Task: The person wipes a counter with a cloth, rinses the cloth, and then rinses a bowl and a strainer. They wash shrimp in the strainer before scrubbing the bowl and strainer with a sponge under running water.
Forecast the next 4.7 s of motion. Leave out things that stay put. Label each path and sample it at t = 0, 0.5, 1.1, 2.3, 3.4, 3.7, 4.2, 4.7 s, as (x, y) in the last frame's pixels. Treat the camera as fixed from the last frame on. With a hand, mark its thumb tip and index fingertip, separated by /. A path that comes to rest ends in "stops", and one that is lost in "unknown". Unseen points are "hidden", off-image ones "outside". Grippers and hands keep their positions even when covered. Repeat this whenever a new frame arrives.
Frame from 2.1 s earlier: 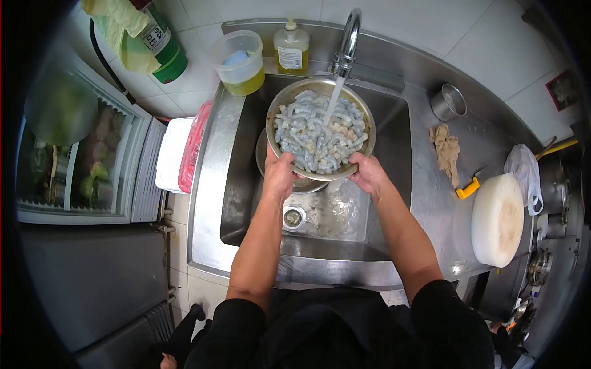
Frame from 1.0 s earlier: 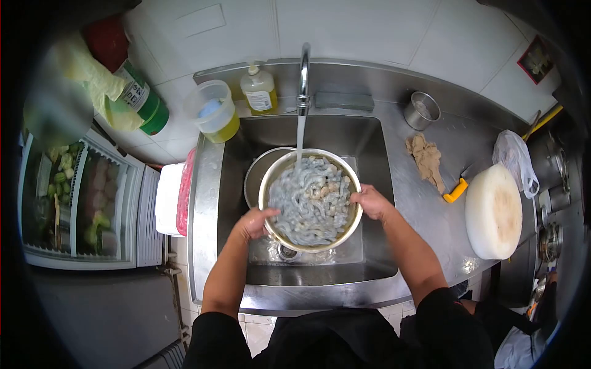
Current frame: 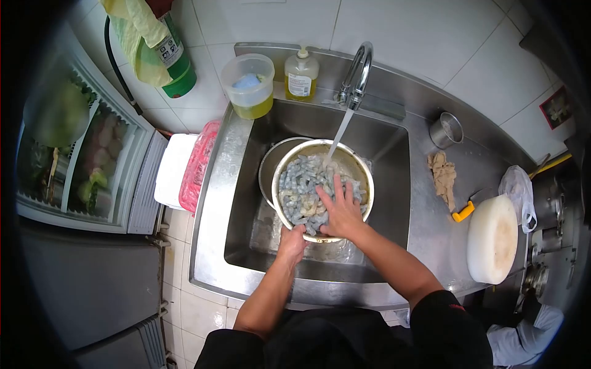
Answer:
metal strainer of shrimp: (322, 190) (321, 193) (322, 191) (321, 192) (317, 187) (322, 194) (325, 194) (310, 188)
right hand: (326, 222)/(320, 192) (322, 220)/(309, 202) (317, 204)/(345, 175) (317, 231)/(314, 201) (320, 218)/(322, 189) (310, 204)/(315, 179) (335, 119)/(327, 121) (374, 159)/(379, 150)

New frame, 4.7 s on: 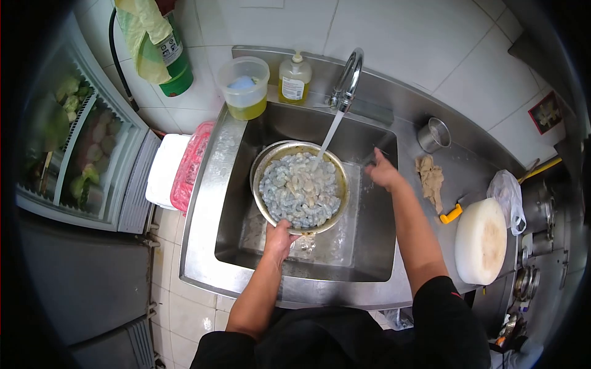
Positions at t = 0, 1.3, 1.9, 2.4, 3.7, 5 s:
metal strainer of shrimp: (300, 188) (307, 191) (308, 189) (309, 192) (338, 141) (353, 148)
left hand: (289, 222)/(286, 212) (292, 225)/(287, 212) (291, 224)/(288, 211) (292, 225)/(289, 213) (318, 169)/(319, 161) (322, 161)/(324, 154)
right hand: (362, 161)/(368, 153) (300, 200)/(311, 180) (312, 210)/(302, 189) (302, 221)/(291, 208) (393, 216)/(404, 204) (394, 224)/(408, 206)

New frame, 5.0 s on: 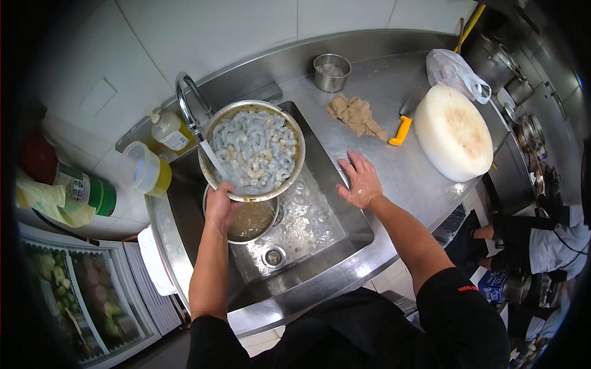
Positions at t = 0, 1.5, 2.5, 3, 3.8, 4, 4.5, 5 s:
metal strainer of shrimp: (252, 150) (320, 117) stops
tan cloth: (356, 116) (356, 116) (356, 116) (356, 116) (361, 159) (357, 157) stops
left hand: (230, 185)/(231, 176) (223, 158)/(233, 158) (195, 141)/(203, 142) (244, 139)/(237, 131) (298, 133)/(303, 145) (294, 136)/(300, 145) (203, 143)/(206, 143) (219, 163)/(207, 154)
right hand: (341, 187)/(343, 160) (342, 186)/(351, 154) (333, 177)/(352, 154) (362, 160)/(363, 149) (358, 184)/(361, 178) (352, 181)/(356, 169) (388, 247)/(400, 225) (385, 253)/(397, 226)

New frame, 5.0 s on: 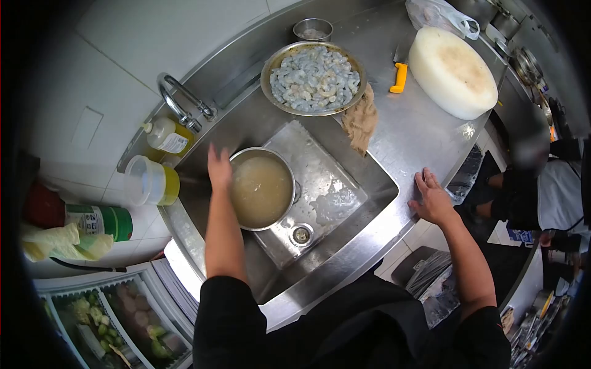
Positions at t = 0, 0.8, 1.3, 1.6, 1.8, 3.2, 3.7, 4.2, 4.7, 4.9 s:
large steel bowl: (257, 188) hidden hidden hidden (258, 154) (229, 202) (219, 209) (242, 194) (276, 207) (275, 207)
blue sponge: hidden hidden hidden hidden hidden (141, 189) (119, 180) (277, 183) (281, 203) (269, 236)

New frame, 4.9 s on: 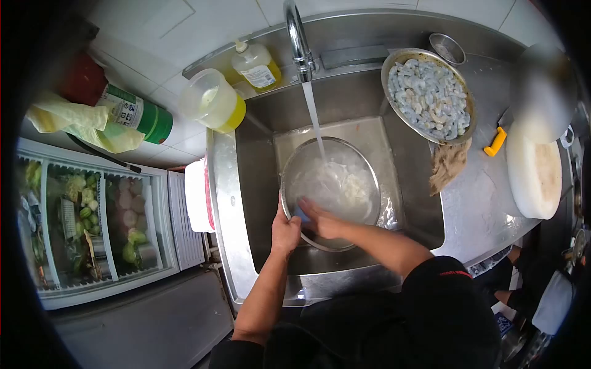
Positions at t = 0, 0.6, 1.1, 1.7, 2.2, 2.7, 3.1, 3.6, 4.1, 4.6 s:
large steel bowl: (330, 194) (313, 185) (291, 197) (286, 205) (296, 191) (311, 197) (318, 200) (319, 196) (322, 184) (328, 199)
blue sponge: (303, 214) (332, 212) (216, 116) (248, 127) (267, 134) (338, 209) (303, 236) (327, 233) (343, 217) (351, 206)
left hand: (296, 221)/(284, 194) (276, 209)/(268, 176) (270, 216)/(256, 185) (277, 228)/(256, 202) (274, 219)/(261, 200) (289, 212)/(275, 185) (288, 201)/(284, 179) (284, 190)/(282, 183) (300, 199)/(288, 189) (296, 203)/(290, 183)
right hand: (315, 217)/(311, 196) (336, 213)/(331, 202) (229, 123)/(214, 107) (226, 110)/(225, 98) (264, 139)/(263, 133) (335, 218)/(332, 204) (310, 234)/(310, 225) (331, 239)/(324, 223) (350, 220)/(341, 212) (350, 215)/(350, 201)

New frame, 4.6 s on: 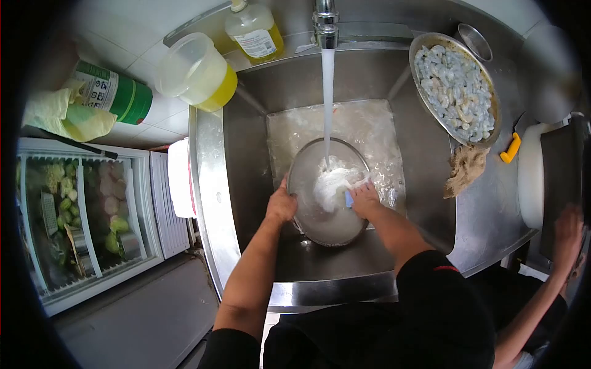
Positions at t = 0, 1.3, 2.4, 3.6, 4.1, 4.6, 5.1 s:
large steel bowl: (329, 192) (327, 196) (321, 194) (332, 183) (327, 191) (324, 193) (314, 197)
blue sponge: (350, 197) (289, 189) (294, 230) hidden (295, 213) (327, 175) (331, 219)
left hand: (292, 196)/(285, 171) (291, 199)/(281, 176) (286, 179)/(281, 181) (293, 194)/(292, 163) (285, 195)/(278, 182) (284, 190)/(274, 173) (274, 187)/(269, 173)
right hand: (349, 207)/(350, 191) (291, 198)/(293, 188) (299, 252)/(298, 223) (345, 198)/(345, 189) (291, 221)/(291, 208) (327, 184)/(328, 168) (337, 224)/(326, 211)

